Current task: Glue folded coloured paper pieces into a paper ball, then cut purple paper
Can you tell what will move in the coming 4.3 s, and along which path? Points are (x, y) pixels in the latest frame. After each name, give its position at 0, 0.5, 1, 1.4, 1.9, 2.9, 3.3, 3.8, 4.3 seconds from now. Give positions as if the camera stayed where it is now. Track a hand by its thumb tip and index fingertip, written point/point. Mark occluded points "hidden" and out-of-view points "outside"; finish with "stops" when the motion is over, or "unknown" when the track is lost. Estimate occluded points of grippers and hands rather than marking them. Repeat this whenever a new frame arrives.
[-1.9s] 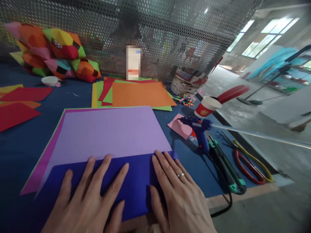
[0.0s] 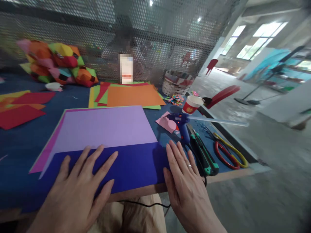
dark purple-blue paper sheet: (109, 172) (110, 173) (103, 173) (106, 172) (106, 171) (106, 159) (110, 157) (105, 158) (105, 158)
left hand: (107, 179)/(117, 153) (110, 179)/(116, 153) (90, 179)/(101, 153) (98, 200)/(93, 157) (88, 190)/(97, 163) (83, 175)/(98, 155) (101, 163)/(115, 140) (83, 165)/(89, 143) (49, 175)/(60, 147)
right hand: (167, 170)/(165, 144) (120, 169)/(111, 150) (119, 170)/(113, 151) (118, 170)/(114, 149) (93, 199)/(113, 150) (101, 176)/(112, 145) (114, 163)/(111, 144) stops

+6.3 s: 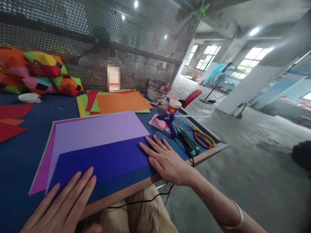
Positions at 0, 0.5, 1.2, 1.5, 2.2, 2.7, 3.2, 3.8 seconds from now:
right hand: (149, 159)/(139, 144) (163, 154)/(152, 140) (168, 158)/(148, 150) stops

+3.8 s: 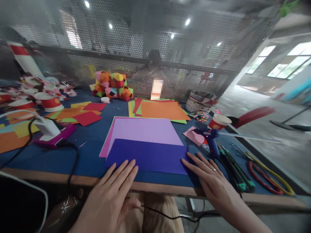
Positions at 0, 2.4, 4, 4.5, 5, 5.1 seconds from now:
scissors with red and yellow handles: (257, 166) (257, 166) hidden (175, 162) (146, 150) (150, 150)
right hand: (200, 174)/(181, 161) (192, 185)/(191, 173) unknown

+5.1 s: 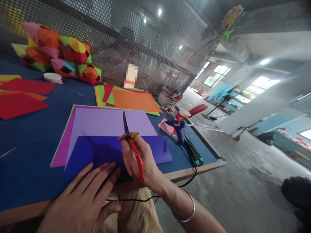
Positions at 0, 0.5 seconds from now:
scissors with red and yellow handles: (131, 148) (166, 146)
right hand: (119, 139)/(120, 140) (153, 137)/(152, 140)

